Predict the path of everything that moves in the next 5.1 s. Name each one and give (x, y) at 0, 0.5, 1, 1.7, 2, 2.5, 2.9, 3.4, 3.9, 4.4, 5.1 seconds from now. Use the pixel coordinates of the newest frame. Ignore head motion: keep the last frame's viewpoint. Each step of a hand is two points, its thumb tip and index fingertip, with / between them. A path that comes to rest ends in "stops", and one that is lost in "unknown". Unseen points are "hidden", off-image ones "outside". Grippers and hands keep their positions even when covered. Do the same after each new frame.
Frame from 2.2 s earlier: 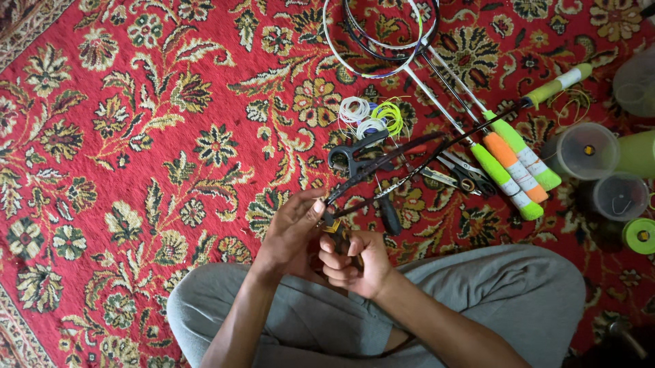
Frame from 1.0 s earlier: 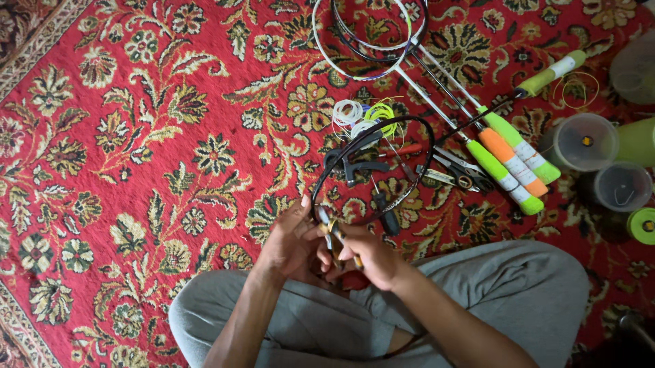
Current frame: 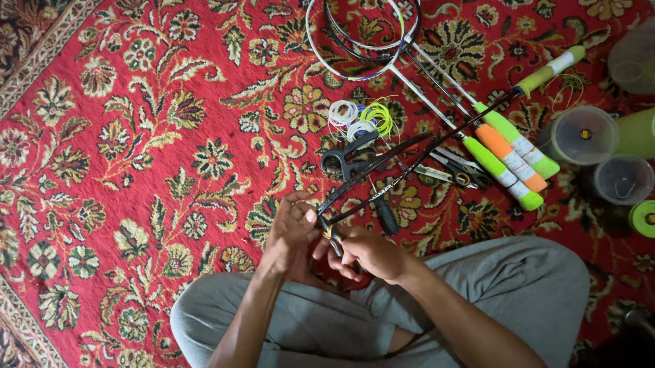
black badminton racket with yellow-green grip: (434, 145) (434, 144) (418, 140) (434, 160) (436, 164) (439, 165) (441, 167) (441, 165) (445, 171) stops
yellow and black pliers: (333, 236) (333, 234) (326, 272) (320, 246) (317, 250) (320, 255) (318, 264) (324, 265) (323, 264) (332, 249) (326, 263)
left hand: (315, 211)/(309, 192) (312, 211)/(314, 197) (290, 196)/(297, 197) (307, 262)/(305, 247) (307, 266)/(307, 253) (311, 272)/(310, 260) (311, 277)/(307, 268) (303, 275)/(303, 269) (320, 288)/(310, 264) (313, 284)/(310, 271) (314, 284)/(310, 271)
right hand: (343, 260)/(327, 254) (353, 254)/(334, 254) (326, 282)/(319, 290) (318, 247)/(315, 237) (314, 251)/(313, 239) (313, 256)/(308, 246) (309, 270)/(322, 266) (321, 272)/(317, 268) (314, 268)/(310, 255) (326, 268)/(327, 260) (323, 287)/(294, 273)

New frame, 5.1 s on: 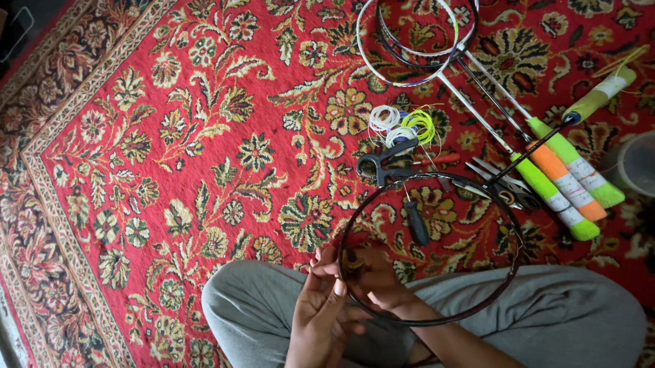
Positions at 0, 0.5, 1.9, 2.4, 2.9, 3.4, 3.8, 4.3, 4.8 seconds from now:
yellow and black pliers: (354, 263) (360, 243) (357, 258) (358, 252) (359, 251) (366, 257) (358, 250) (359, 256) (362, 264)
left hand: (341, 281)/(338, 269) (347, 288)/(337, 255) (346, 284)/(345, 277) (347, 285)/(334, 250) (351, 290)/(331, 250) (344, 282)/(340, 272) (348, 287)/(344, 274) (355, 292)/(331, 250) (356, 291)/(352, 282)
right hand: (349, 286)/(323, 267) (352, 252)/(358, 230) (337, 279)/(326, 263) (351, 261)/(350, 239) (350, 260)/(348, 242) (366, 277)/(358, 280) (350, 259)/(349, 244) (352, 256)/(356, 259) (353, 275)/(345, 266)

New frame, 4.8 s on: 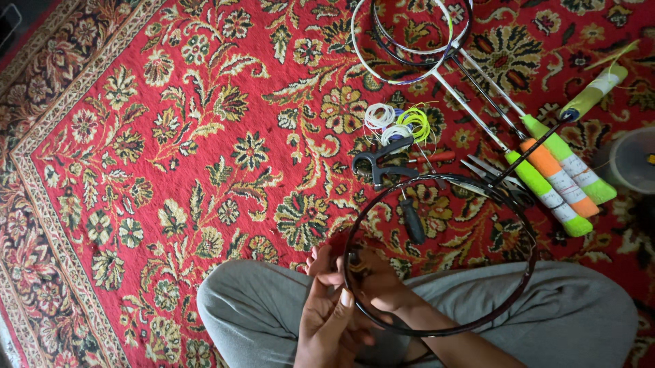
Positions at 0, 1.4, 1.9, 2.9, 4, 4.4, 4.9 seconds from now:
black badminton racket with yellow-green grip: (491, 186) (483, 190) (468, 146) (317, 82) (315, 88) (328, 98) (336, 103)
awl with black handle: (411, 220) (411, 220) (412, 229) (415, 259) (401, 258) (416, 258) (413, 253)
left hand: (350, 291)/(346, 282) (334, 290)/(329, 270) (318, 262)/(340, 254) (370, 202)/(375, 188) (378, 207)/(383, 200) (388, 221)/(388, 220) (395, 221)/(386, 218)
right hand: (348, 275)/(340, 265) (345, 270)/(342, 267) (388, 211)/(404, 205) (405, 261)/(420, 225) (397, 257)/(408, 230) (410, 258)/(418, 234) (416, 241)/(418, 257)

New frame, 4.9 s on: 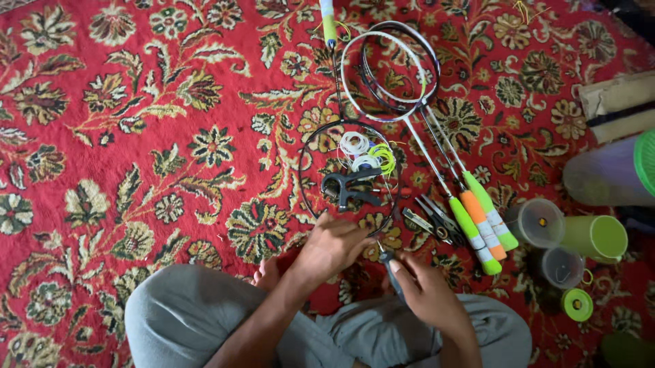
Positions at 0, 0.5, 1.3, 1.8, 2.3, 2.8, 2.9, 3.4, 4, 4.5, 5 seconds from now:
black badminton racket with yellow-green grip: (342, 121) (341, 114) (361, 92) (433, 188) (452, 200) (449, 197) (449, 197) (440, 188) (431, 192) (440, 197) (437, 197)
yellow and black pliers: hidden hidden hidden (347, 249) (334, 284) (332, 285) (328, 285) (315, 300) (321, 293) (315, 277) (309, 275)
awl with black handle: (394, 274) (409, 279) hidden hidden (375, 254) stops
left hand: (375, 242)/(367, 238) (370, 234)/(362, 235) (335, 229)/(342, 218) (314, 214)/(310, 242) (322, 255)/(306, 268) (331, 262)/(316, 270) (328, 260)/(318, 270) (320, 241)/(315, 235) (314, 228)/(309, 173) (317, 247)/(320, 217) (320, 241)/(313, 212)
right hand: (392, 264)/(389, 280) (409, 283)/(412, 295) (328, 272)/(343, 233) (354, 261)/(352, 258) (311, 277)/(319, 282) (326, 280)/(320, 288) (321, 276)/(321, 285) (315, 314)/(308, 303) (317, 304)/(312, 301) (316, 291)/(312, 278) (317, 306)/(304, 297)

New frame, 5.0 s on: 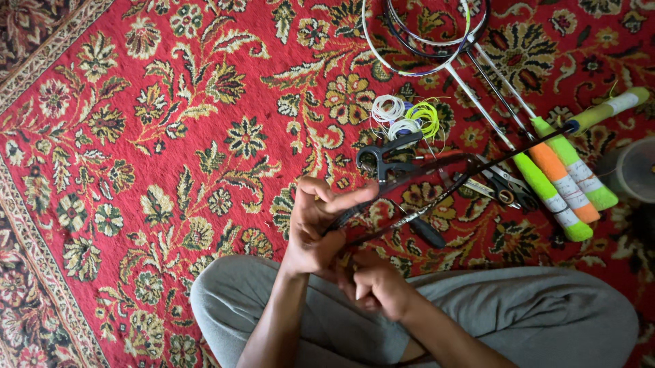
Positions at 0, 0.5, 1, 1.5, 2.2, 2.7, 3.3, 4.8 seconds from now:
black badminton racket with yellow-green grip: (475, 170) (453, 159) (455, 159) (464, 166) (451, 171) (454, 172) (452, 171) (448, 173)
yellow and black pliers: (347, 263) (368, 259) (389, 255) (382, 239) (384, 242) (383, 244) (375, 237) (375, 245)
left hand: (343, 234)/(327, 207) (320, 196)/(294, 164) (330, 196)/(309, 182) (344, 229)/(325, 216) (349, 231)/(331, 226) (349, 231)/(329, 223) (345, 227)/(326, 220) (349, 232)/(330, 224)
right hand: (357, 294)/(344, 285) (375, 283)/(363, 268) (399, 277)/(399, 268) (387, 256)/(389, 236) (379, 261)/(382, 257) (401, 265)/(388, 259) (378, 260)/(381, 237) (368, 253)/(380, 253)

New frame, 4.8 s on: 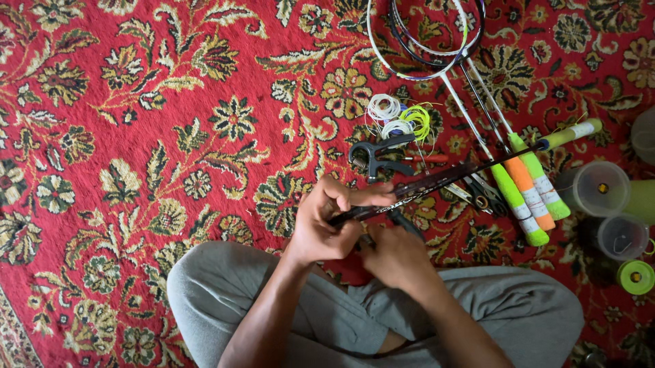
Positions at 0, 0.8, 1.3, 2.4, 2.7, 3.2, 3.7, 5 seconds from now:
black badminton racket with yellow-green grip: (474, 169) (444, 153) (446, 153) (469, 130) (473, 129) (443, 132) (388, 95) (344, 66)
yellow and black pliers: (366, 238) (388, 235) (414, 211) hidden hidden hidden hidden hidden
left hand: (364, 220)/(351, 210) (321, 153)/(297, 136) (318, 159)/(297, 133) (309, 166)/(312, 147) (307, 173)/(312, 153) (412, 197)/(426, 188) (366, 180)/(378, 178) (356, 186)/(363, 197)
right hand: (360, 246)/(370, 247) (392, 252)/(388, 230) (414, 223)/(420, 205) (447, 197)/(443, 179) (450, 194)/(448, 175) (417, 202)/(425, 187) (454, 188)/(452, 180) (433, 211)/(435, 204)

